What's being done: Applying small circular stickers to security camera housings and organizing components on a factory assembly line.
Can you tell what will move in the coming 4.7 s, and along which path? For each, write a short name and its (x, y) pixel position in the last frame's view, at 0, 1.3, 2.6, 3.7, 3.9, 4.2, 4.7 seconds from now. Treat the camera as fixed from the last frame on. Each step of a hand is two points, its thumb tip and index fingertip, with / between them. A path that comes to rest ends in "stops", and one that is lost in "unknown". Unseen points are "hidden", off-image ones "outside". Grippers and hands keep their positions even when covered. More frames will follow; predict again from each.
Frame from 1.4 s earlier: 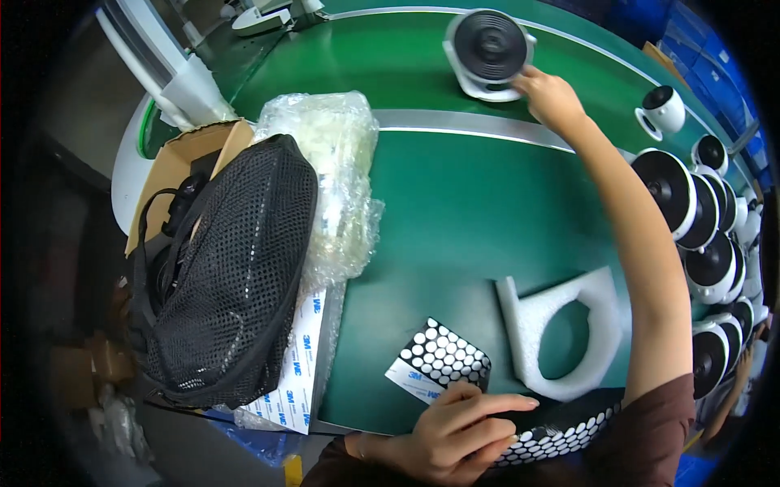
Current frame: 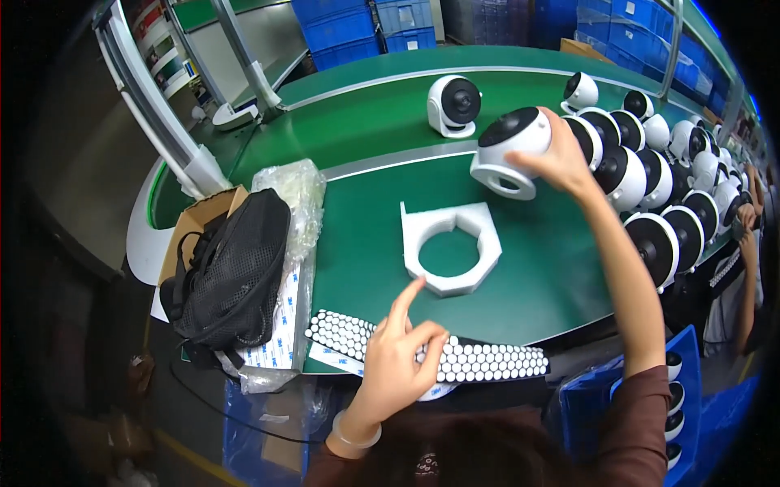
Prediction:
white camera housing with black face: (512, 150) (473, 248) (482, 249) stops
sheet of round stickers: (433, 353) (441, 339) (455, 367) (477, 358) stops
left hand: (438, 339)/(436, 334) (444, 318)/(440, 317) (454, 357)/(463, 350) (468, 343)/(471, 342) (466, 339)/(468, 340) stops
right hand: (510, 155)/(536, 107) (487, 254)/(454, 179) (499, 360)/(496, 345) (503, 341)/(506, 336) (500, 341)/(504, 336) (496, 338)/(501, 331) (494, 341)/(497, 332)

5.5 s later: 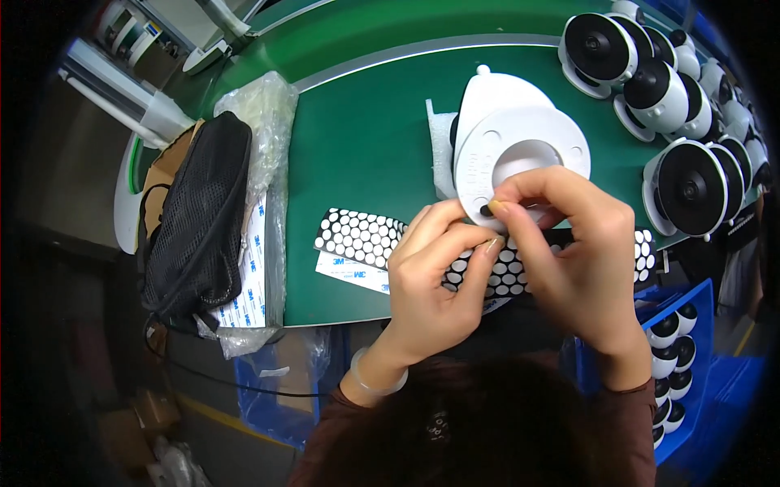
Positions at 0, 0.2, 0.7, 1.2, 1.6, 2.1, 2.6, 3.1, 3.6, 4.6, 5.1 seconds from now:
white camera housing with black face: (517, 144) (520, 142) (509, 151) (518, 156) (518, 156) (518, 156) (518, 156) (514, 159) (517, 159) (506, 158) (506, 158)
sheet of round stickers: (494, 265) (494, 266) (497, 271) (502, 320) (514, 330) (514, 322) (495, 301) (497, 288) (500, 288) (517, 316) (526, 314)
left hand: (491, 245)/(492, 235) (491, 246)/(494, 236) (489, 256)/(488, 245) (487, 301)/(498, 295) (501, 291)/(501, 297) (504, 280)/(504, 289) (474, 264)/(470, 268) (489, 256)/(487, 258) (493, 255)/(487, 260) (505, 291)/(516, 284) (511, 282)/(519, 286)
right hand: (512, 206)/(513, 194) (514, 201)/(514, 195) (534, 186)/(545, 148) (541, 307)/(537, 280) (539, 305)/(542, 294) (542, 292)/(547, 286) (577, 254)/(582, 247) (566, 214)/(570, 210) (567, 215)/(571, 211) (552, 306)/(562, 286) (553, 291)/(561, 282)

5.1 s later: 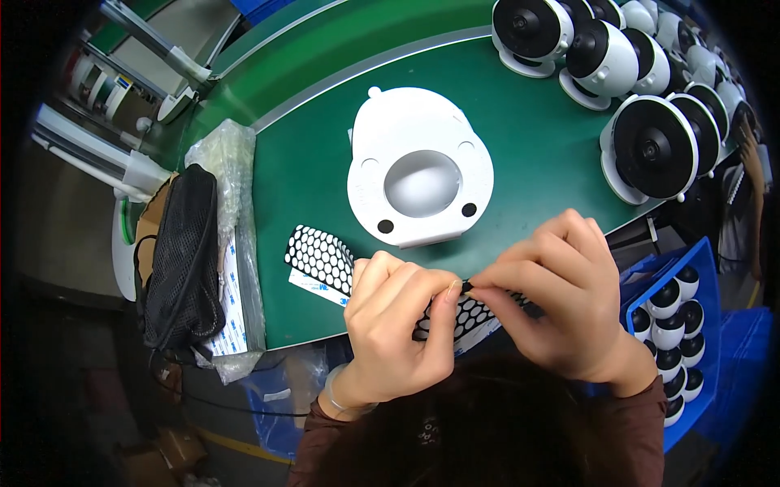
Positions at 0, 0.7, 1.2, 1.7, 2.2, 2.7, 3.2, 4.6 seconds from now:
sheet of round stickers: (463, 317) (447, 304) (449, 291) (447, 290) (445, 321) (450, 316) (443, 314) (437, 274)
left hand: (446, 286)/(451, 290) (417, 272)/(420, 269) (417, 263)/(418, 255) (416, 263)/(415, 254) (414, 293)/(412, 277) (427, 285)/(427, 276) (413, 280)/(409, 274) (415, 250)/(406, 246)
right hand: (493, 288)/(490, 280) (494, 264)/(485, 265) (496, 145)/(499, 140) (490, 142)/(498, 121) (481, 284)/(472, 257) (477, 281)/(477, 271) (461, 273)/(458, 262) (423, 160)/(422, 148)

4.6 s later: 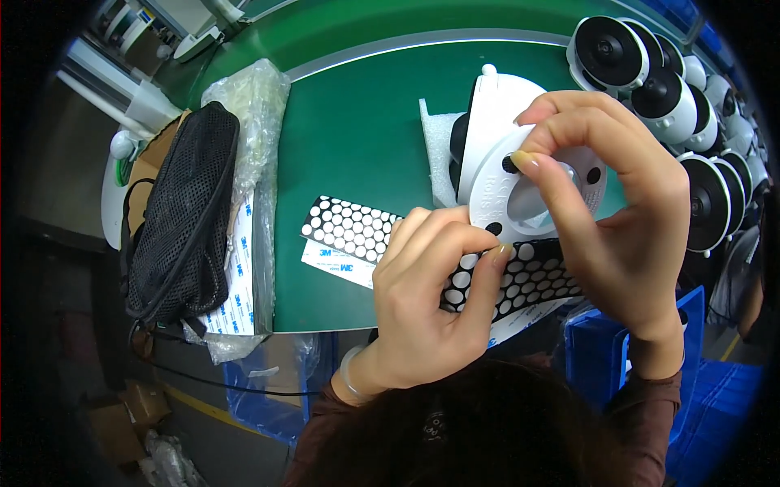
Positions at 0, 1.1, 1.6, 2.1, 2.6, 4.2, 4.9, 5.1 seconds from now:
white camera housing with black face: (522, 156) (342, 6) (408, 2) outside outside hidden hidden hidden
sheet of round stickers: (494, 278) (444, 293) (447, 296) (434, 100) (668, 217) hidden hidden hidden
blue crate of camera housings: (674, 363) (674, 363) (674, 363) (674, 363) (639, 375) (643, 397) (613, 445) (616, 451)
left hand: (497, 253)/(493, 248) (419, 277)/(417, 270) (419, 271)/(422, 268) (431, 35)/(413, 25) (745, 299)/(747, 278) (599, 267)/(599, 265) (614, 384)/(612, 370) (617, 394)/(615, 382)
right hand: (547, 162)/(555, 151) (369, 17)/(369, 15) (443, 34)/(445, 36) (654, 303)/(678, 277) (595, 377)/(612, 385) (601, 462)/(602, 465) outside outside

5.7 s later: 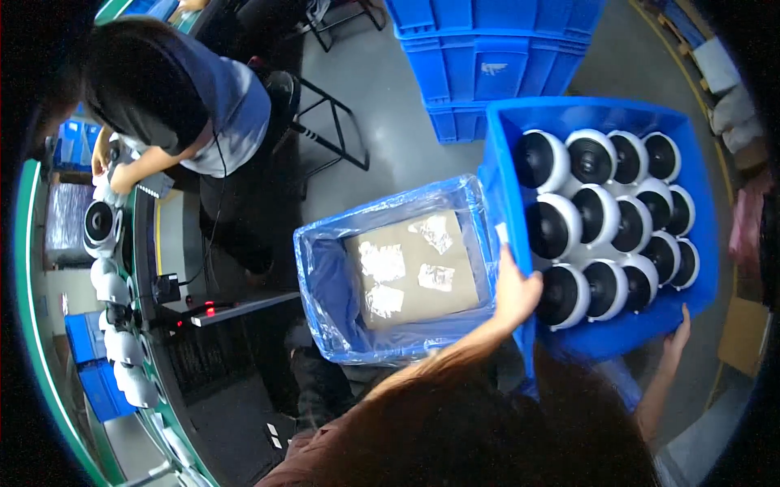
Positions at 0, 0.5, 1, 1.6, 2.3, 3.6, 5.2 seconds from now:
blue crate of camera housings: (603, 225) (612, 235) (611, 231) (614, 225) (608, 233) (583, 242) (583, 242)
large white cover sheet: hidden hidden hidden outside hidden (625, 282) (627, 229)
empty blue crate with plastic liner: (400, 270) (400, 270) (400, 270) (400, 270) (400, 270) (400, 270) (379, 268)
left hand: (539, 274)/(515, 245) (535, 274)/(510, 251) outside outside outside (518, 219)/(541, 216) (119, 255)/(129, 258)
right hand: (685, 314)/(680, 311) (670, 294)/(690, 300) (503, 288)/(529, 275) (502, 292)/(517, 284) (501, 296)/(518, 285) (560, 309)/(599, 292) (416, 357)/(432, 349)

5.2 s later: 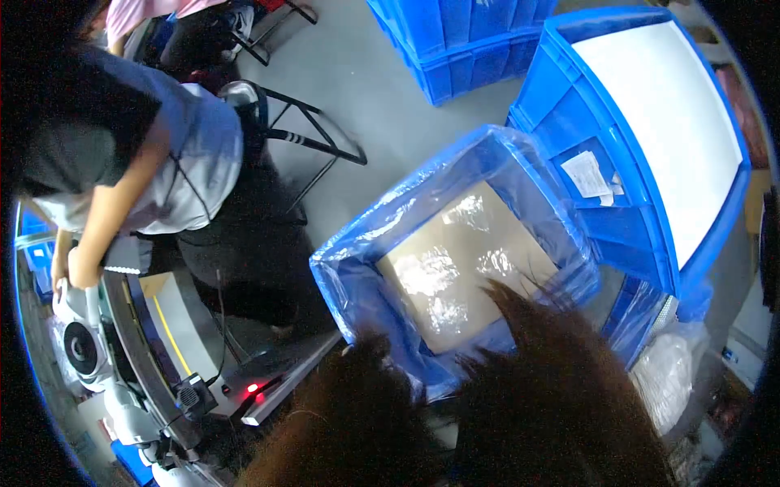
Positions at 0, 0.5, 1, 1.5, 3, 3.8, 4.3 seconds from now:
empty blue crate with plastic liner: (457, 258) (407, 280) (394, 319) (436, 326) (713, 128) (673, 184) (673, 184)
left hand: (111, 399)/(124, 395) (307, 362)/(292, 353) (292, 392)/(270, 381) (271, 417)/(265, 402) (510, 211)/(503, 226) (516, 187)/(521, 201) (510, 192)/(514, 207)
right hand: (495, 337)/(504, 321) (501, 351)/(510, 331) (550, 387)/(559, 362) (591, 472)/(616, 434) unknown

